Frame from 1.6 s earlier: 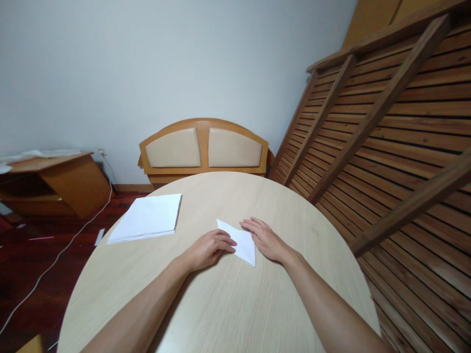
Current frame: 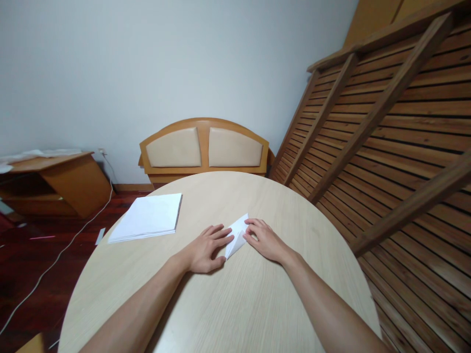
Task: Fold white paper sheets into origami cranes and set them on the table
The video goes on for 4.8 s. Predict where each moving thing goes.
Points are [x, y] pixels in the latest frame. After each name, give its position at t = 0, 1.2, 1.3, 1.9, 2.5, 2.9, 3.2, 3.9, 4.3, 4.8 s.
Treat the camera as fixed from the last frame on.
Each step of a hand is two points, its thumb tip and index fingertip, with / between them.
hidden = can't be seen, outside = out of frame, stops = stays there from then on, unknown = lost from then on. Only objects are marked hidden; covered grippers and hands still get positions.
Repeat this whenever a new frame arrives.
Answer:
left hand: [224, 261]/[236, 237] [228, 252]/[242, 243] [228, 252]/[241, 242] [229, 253]/[241, 243] [227, 253]/[240, 244] [229, 255]/[240, 248] [232, 258]/[241, 248] [228, 247]/[234, 229] [227, 240]/[231, 231] [225, 237]/[226, 238]
right hand: [244, 234]/[247, 239] [239, 244]/[241, 221] [238, 246]/[241, 220] [231, 260]/[230, 226] [241, 236]/[242, 216] [245, 229]/[247, 214] [243, 230]/[248, 216] [237, 244]/[232, 226] [243, 243]/[234, 230] [247, 238]/[243, 236]

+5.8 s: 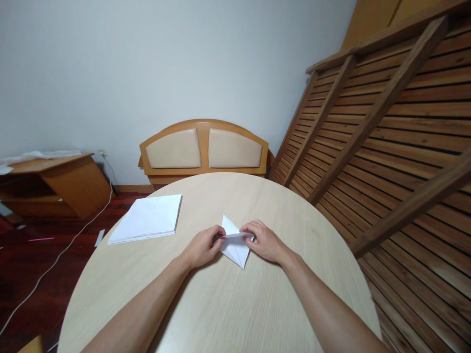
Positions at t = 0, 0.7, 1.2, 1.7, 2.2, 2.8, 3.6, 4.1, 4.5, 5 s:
right hand: [247, 239]/[241, 236] [242, 234]/[236, 227] [244, 227]/[241, 230] [241, 228]/[243, 238] [243, 229]/[239, 230] [240, 232]/[238, 228] [238, 234]/[237, 220] [244, 237]/[238, 215] [241, 230]/[238, 224] [238, 230]/[236, 230]

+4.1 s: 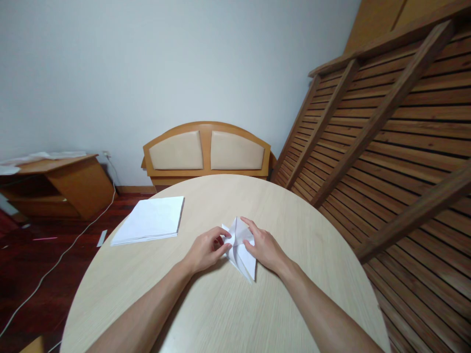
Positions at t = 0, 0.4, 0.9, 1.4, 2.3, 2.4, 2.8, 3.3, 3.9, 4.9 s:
folded white origami paper: [241, 249] [240, 250] [238, 254] [242, 258] [235, 256] [235, 256] [235, 259] [232, 241] stops
left hand: [229, 244]/[229, 239] [231, 248]/[230, 240] [230, 250]/[230, 238] [231, 250]/[237, 242] [231, 248]/[234, 235] [231, 249]/[232, 235] [230, 253]/[239, 239] [228, 248]/[228, 236] [228, 255]/[233, 234] [227, 254]/[231, 233]
right hand: [246, 241]/[240, 218] [244, 233]/[241, 227] [240, 233]/[239, 233] [242, 229]/[240, 229] [243, 239]/[237, 236] [241, 244]/[236, 241] [240, 250]/[235, 249] [240, 248]/[232, 240] [228, 258]/[229, 233] [228, 259]/[228, 234]

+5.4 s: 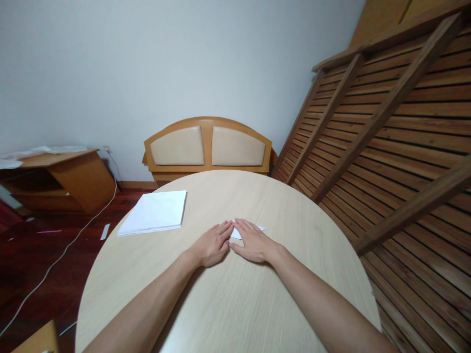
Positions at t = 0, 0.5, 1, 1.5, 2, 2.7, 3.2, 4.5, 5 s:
left hand: [228, 243]/[236, 226] [227, 243]/[232, 225] [232, 246]/[233, 228] [228, 242]/[228, 225] [231, 244]/[234, 227] [232, 241]/[237, 239] [230, 237]/[233, 238] [224, 241]/[235, 240] [225, 241]/[238, 228]
right hand: [229, 246]/[231, 223] [236, 234]/[233, 222] [246, 233]/[250, 218] [241, 236]/[237, 220] [236, 241]/[238, 222] [242, 243]/[241, 223] [245, 239]/[246, 237] [244, 236]/[236, 235] [243, 239]/[236, 229]

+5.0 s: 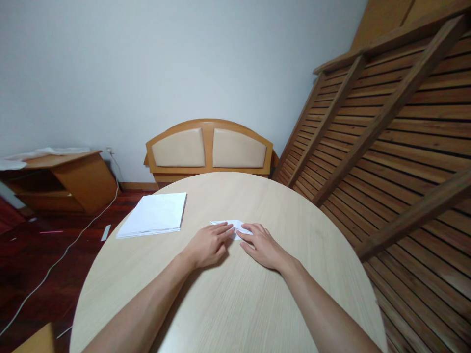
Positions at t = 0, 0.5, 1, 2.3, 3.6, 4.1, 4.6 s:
folded white origami paper: [237, 229] [239, 229] [237, 236] [242, 243] [241, 244] [233, 235] [228, 233]
left hand: [224, 245]/[237, 232] [234, 251]/[238, 234] [232, 243]/[234, 236] [234, 254]/[241, 251] [232, 252]/[240, 249] [234, 248]/[235, 228] [219, 235]/[222, 222]
right hand: [242, 243]/[235, 233] [250, 244]/[248, 245] [241, 253]/[234, 248] [246, 238]/[245, 234] [243, 242]/[237, 242] [240, 247]/[234, 231] [229, 260]/[230, 235]

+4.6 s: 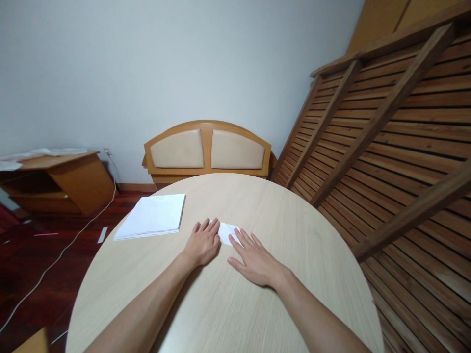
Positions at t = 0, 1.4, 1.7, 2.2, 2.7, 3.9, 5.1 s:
folded white origami paper: [227, 234] [235, 237] [236, 235] [236, 238] [236, 238] [235, 244] [235, 234]
left hand: [217, 236]/[221, 224] [227, 247]/[233, 229] [229, 240]/[232, 231] [230, 239]/[231, 238] [227, 238]/[229, 238] [227, 237]/[228, 226] [230, 249]/[237, 236]
right hand: [227, 261]/[229, 236] [247, 236]/[243, 238] [244, 238]/[240, 232] [244, 236]/[236, 234] [244, 242]/[235, 233] [242, 239]/[240, 241] [235, 251]/[235, 232]

